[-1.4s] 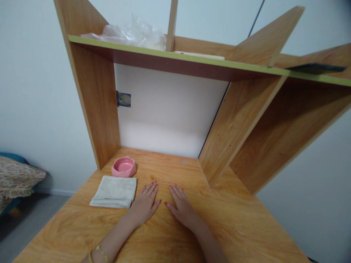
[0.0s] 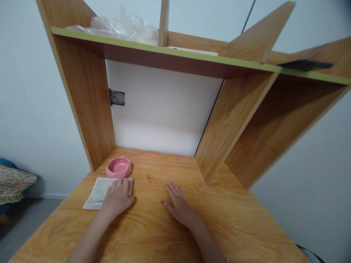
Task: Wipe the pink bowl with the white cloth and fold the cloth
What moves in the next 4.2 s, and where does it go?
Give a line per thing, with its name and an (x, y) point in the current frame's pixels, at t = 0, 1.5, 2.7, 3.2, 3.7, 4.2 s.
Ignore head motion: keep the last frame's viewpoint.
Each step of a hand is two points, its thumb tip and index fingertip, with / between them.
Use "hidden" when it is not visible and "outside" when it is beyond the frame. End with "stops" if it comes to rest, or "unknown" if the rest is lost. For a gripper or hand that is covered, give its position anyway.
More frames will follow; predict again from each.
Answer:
pink bowl: (119, 168) (121, 169) (155, 192) (164, 191) (165, 185) (164, 190)
white cloth: (105, 192) (179, 187) (171, 187) (174, 197) (174, 194) (173, 198)
left hand: (130, 196)/(130, 188) (117, 170)/(114, 165) (157, 190)/(156, 175) (168, 204)/(162, 176) (167, 201)/(161, 180) (164, 202)/(157, 175)
right hand: (164, 202)/(166, 187) (182, 202)/(177, 189) (172, 189)/(172, 191) (176, 190)/(175, 180) (176, 186)/(182, 174) (175, 189)/(180, 175)

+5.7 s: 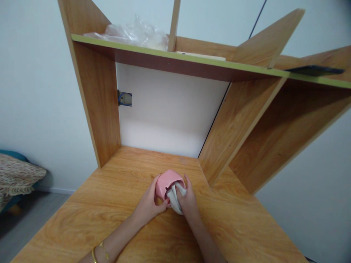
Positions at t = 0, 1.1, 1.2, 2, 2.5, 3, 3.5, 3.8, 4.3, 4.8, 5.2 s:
pink bowl: (168, 186) (168, 186) (167, 189) (170, 187) (166, 195) (169, 188) (167, 192) (169, 194) (168, 189) (168, 191) (168, 186)
left hand: (167, 200)/(160, 176) (166, 200)/(159, 173) (163, 202)/(161, 174) (167, 202)/(159, 174) (164, 205)/(167, 182) (168, 206)/(159, 176) (163, 206)/(166, 178) (165, 207)/(167, 180) (165, 203)/(162, 175) (166, 203)/(162, 178) (166, 202)/(158, 174)

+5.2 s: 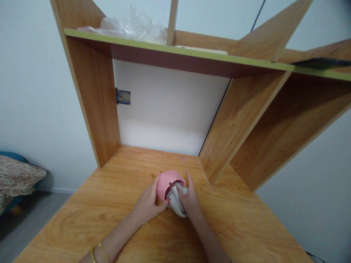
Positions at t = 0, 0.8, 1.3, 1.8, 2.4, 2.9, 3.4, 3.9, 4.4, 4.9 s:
pink bowl: (169, 186) (171, 186) (162, 187) (151, 174) (165, 181) (186, 178) (201, 181) stops
white cloth: (176, 199) (177, 201) (176, 199) (170, 202) (162, 210) (162, 210) (162, 210) (163, 207) (168, 209) (170, 200)
left hand: (167, 201)/(159, 174) (169, 204)/(161, 175) (157, 186)/(156, 174) (145, 174)/(146, 176) (158, 183)/(154, 173) (158, 185)/(162, 181) (155, 183)/(155, 196) (162, 216)/(157, 209) (165, 206)/(170, 194) (160, 191)/(158, 179)
right hand: (179, 185)/(186, 173) (181, 186)/(187, 173) (178, 187)/(186, 171) (182, 185)/(181, 177) (175, 188)/(177, 176) (197, 182)/(196, 173) (209, 182)/(211, 181) (193, 184)/(187, 181) (181, 200)/(169, 192) (185, 191)/(180, 181)

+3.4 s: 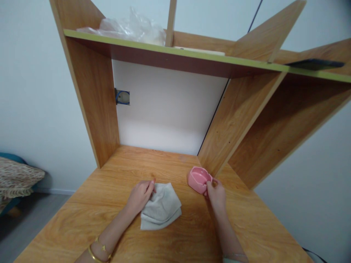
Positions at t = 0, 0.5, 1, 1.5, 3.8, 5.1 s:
white cloth: (161, 207) (163, 205) (168, 207) (169, 198) (161, 206) (160, 209)
left hand: (155, 181)/(154, 195) (161, 214)/(156, 207) (164, 205)/(170, 192) (160, 190)/(158, 178) (132, 180)/(135, 179) (116, 224)/(115, 234)
right hand: (207, 181)/(210, 179) (192, 183)/(186, 179) (181, 198)/(169, 190) (185, 190)/(179, 179) (190, 187)/(188, 182) (203, 227)/(204, 220)

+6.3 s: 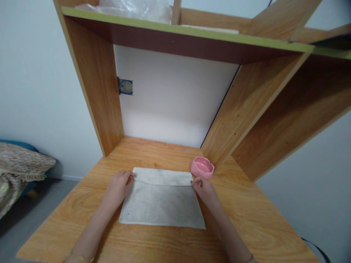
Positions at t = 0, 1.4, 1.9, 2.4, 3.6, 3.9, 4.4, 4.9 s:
white cloth: (162, 199) (162, 204) (162, 204) (163, 208) (166, 204) stops
left hand: (131, 178)/(134, 179) (117, 224)/(120, 228) (116, 225)/(124, 222) (122, 220)/(121, 226) (133, 188)/(133, 190) (134, 188)/(134, 185) (160, 223)/(170, 214) (164, 225)/(172, 215)
right hand: (193, 182)/(194, 186) (204, 224)/(207, 231) (213, 236)/(199, 221) (208, 230)/(202, 227) (202, 199)/(199, 202) (201, 200)/(199, 202) (200, 201)/(203, 208) (196, 194)/(201, 196)

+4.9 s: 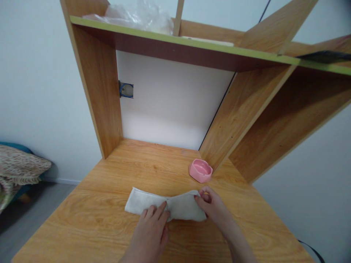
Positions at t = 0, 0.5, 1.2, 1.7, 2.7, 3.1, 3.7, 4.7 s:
white cloth: (166, 205) (159, 200) (141, 205) (149, 202) (144, 205) (145, 204) (144, 204) (204, 191)
left hand: (164, 227)/(171, 217) (156, 234)/(168, 220) (121, 216)/(126, 220) (135, 201)/(131, 199) (124, 206)/(122, 211) (125, 199)/(125, 200) (127, 192)/(123, 194) (132, 191)/(134, 184)
right hand: (195, 196)/(200, 198) (166, 182)/(170, 176) (135, 183)/(139, 178) (168, 221)/(165, 211) (164, 218)/(159, 217) (169, 205)/(168, 205) (162, 205)/(164, 214) (221, 192)/(222, 202)

